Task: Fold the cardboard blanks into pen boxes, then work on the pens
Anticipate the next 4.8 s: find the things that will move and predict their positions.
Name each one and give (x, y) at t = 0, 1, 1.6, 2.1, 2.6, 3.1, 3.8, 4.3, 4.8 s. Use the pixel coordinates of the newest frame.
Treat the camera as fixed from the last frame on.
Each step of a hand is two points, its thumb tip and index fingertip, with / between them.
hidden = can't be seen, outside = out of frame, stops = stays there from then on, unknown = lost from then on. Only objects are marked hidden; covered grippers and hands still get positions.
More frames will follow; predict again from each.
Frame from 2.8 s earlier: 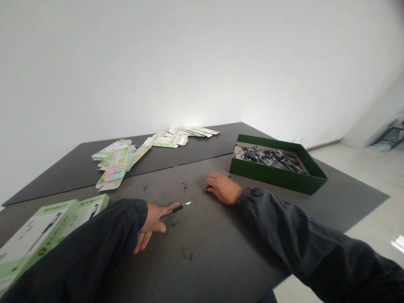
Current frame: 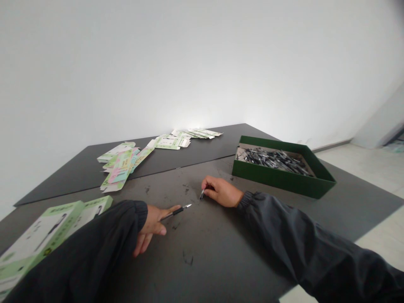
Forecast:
clear gel pen with black grip: (175, 212) (175, 212) (175, 213) (175, 213) (174, 213) (166, 219) (180, 191) stops
clear pen cap with black clip: (202, 194) (201, 197) (203, 194) (206, 194) hidden hidden (204, 198) (206, 190) (171, 211)
left hand: (164, 233)/(175, 208) (164, 233)/(175, 209) (164, 233)/(175, 208) (164, 233)/(174, 208) (164, 227)/(173, 205) (161, 213)/(161, 193) (165, 220)/(163, 196) (166, 221)/(164, 198) (180, 227)/(182, 197)
right hand: (206, 193)/(204, 190) (206, 195)/(201, 192) (207, 191)/(204, 189) (210, 190)/(206, 189) (188, 215)/(185, 203) (185, 212)/(187, 208) (203, 194)/(211, 189) (204, 186)/(205, 187) (177, 210)/(178, 206)

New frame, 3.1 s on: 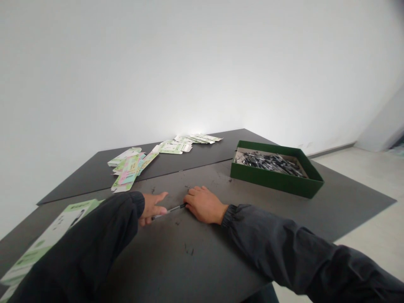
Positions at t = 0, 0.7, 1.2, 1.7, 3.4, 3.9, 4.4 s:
clear gel pen with black grip: (170, 210) (182, 188) stops
clear pen cap with black clip: hidden (204, 198) (205, 190) (174, 203) (172, 215) stops
left hand: (166, 210)/(165, 193) (169, 215)/(167, 196) (170, 216)/(168, 197) (182, 218)/(184, 195) (180, 227)/(183, 210) (179, 228)/(182, 213) (179, 227)/(180, 216)
right hand: (187, 208)/(189, 205) (202, 193)/(210, 190) (203, 186)/(205, 187) (180, 202)/(181, 200) (182, 215)/(178, 211) stops

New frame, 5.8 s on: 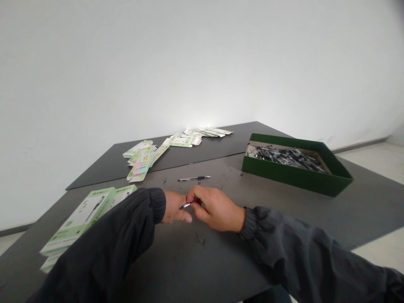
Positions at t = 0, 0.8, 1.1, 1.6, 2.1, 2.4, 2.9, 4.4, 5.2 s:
small silver pen tip: (187, 205) (188, 206) (188, 206) (188, 206) (189, 206) (190, 205) (190, 206) (223, 179) (233, 175)
left hand: (191, 220)/(190, 212) (192, 220)/(192, 210) (193, 221)/(192, 210) (192, 221)/(190, 212) (192, 221)/(194, 208) (192, 221)/(190, 212) (190, 220)/(195, 203) (187, 219)/(193, 195) (189, 221)/(195, 196)
right hand: (196, 206)/(190, 203) (195, 208)/(192, 205) (196, 209)/(193, 205) (196, 208)/(193, 206) (198, 208)/(195, 206) (200, 207)/(195, 206) (199, 209)/(195, 201) (226, 179)/(227, 178) (234, 174)/(234, 169)

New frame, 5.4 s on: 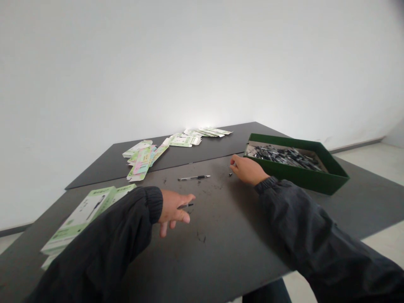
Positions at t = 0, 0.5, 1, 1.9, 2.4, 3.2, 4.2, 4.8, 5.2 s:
clear gel pen with black grip: (194, 178) (194, 178) (194, 178) (191, 177) (193, 178) (184, 189) stops
clear pen cap with black clip: (186, 206) (185, 204) (189, 199) (205, 180) (212, 173) (201, 181) (202, 174) (201, 179) (196, 182)
left hand: (188, 220)/(194, 196) (188, 221)/(194, 207) (189, 216)/(191, 191) (185, 206)/(187, 185) (184, 196)/(182, 170) unknown
right hand: (232, 167)/(233, 164) (190, 203)/(186, 219) (194, 204)/(193, 208) (205, 177)/(205, 175) (206, 178)/(204, 179) (197, 185)/(192, 185) (202, 174)/(201, 174) (200, 180)/(197, 179) (195, 185)/(193, 183)

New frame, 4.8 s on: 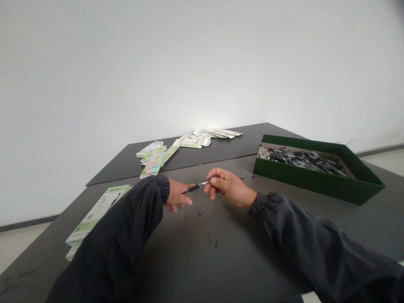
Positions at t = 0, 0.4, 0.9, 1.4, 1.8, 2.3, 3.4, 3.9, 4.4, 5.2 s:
clear gel pen with black grip: (191, 189) (193, 190) (193, 192) (192, 192) (192, 194) (192, 194) (198, 197) (201, 193) (204, 187) (203, 186)
clear pen cap with black clip: (213, 179) (207, 182) (205, 186) (204, 187) (204, 188) (204, 189) (207, 193) (211, 188) (213, 183) (211, 181)
left hand: (193, 203)/(197, 188) (192, 205)/(196, 187) (192, 205)/(196, 189) (188, 208)/(194, 194) (185, 209)/(192, 196) (184, 210)/(191, 199) (192, 211)/(196, 199) (201, 210)/(197, 195) (203, 206)/(195, 184) (203, 207)/(194, 185)
right hand: (212, 181)/(209, 180) (207, 186)/(205, 184) (206, 190)/(202, 191) (204, 192)/(201, 193) (204, 194)/(200, 195) (204, 195)/(200, 196) (203, 200)/(198, 199) (209, 193)/(204, 191) (212, 187)/(209, 185) (213, 183)/(211, 182)

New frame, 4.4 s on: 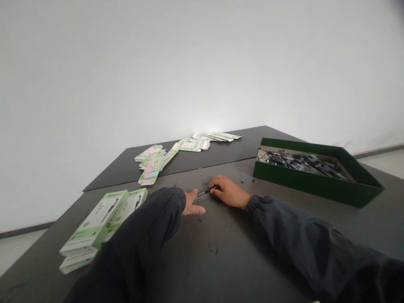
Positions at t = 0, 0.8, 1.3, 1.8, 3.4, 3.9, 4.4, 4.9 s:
clear gel pen with black grip: (205, 192) (204, 191) (197, 192) (176, 191) (181, 186) stops
clear pen cap with black clip: (215, 188) (213, 186) hidden hidden (182, 183) stops
clear gel pen with black grip: hidden hidden hidden hidden (297, 145) (238, 149) (202, 205) (201, 198)
left hand: (204, 211)/(196, 188) (204, 212)/(195, 190) (215, 225)/(207, 190) (214, 228)/(212, 193) (202, 226)/(206, 206) unknown
right hand: (213, 192)/(210, 189) (214, 188)/(212, 186) (205, 188)/(201, 187) (180, 187)/(174, 185) (298, 149)/(299, 150) (247, 154)/(239, 148) (215, 202)/(210, 199) (208, 202)/(207, 195)

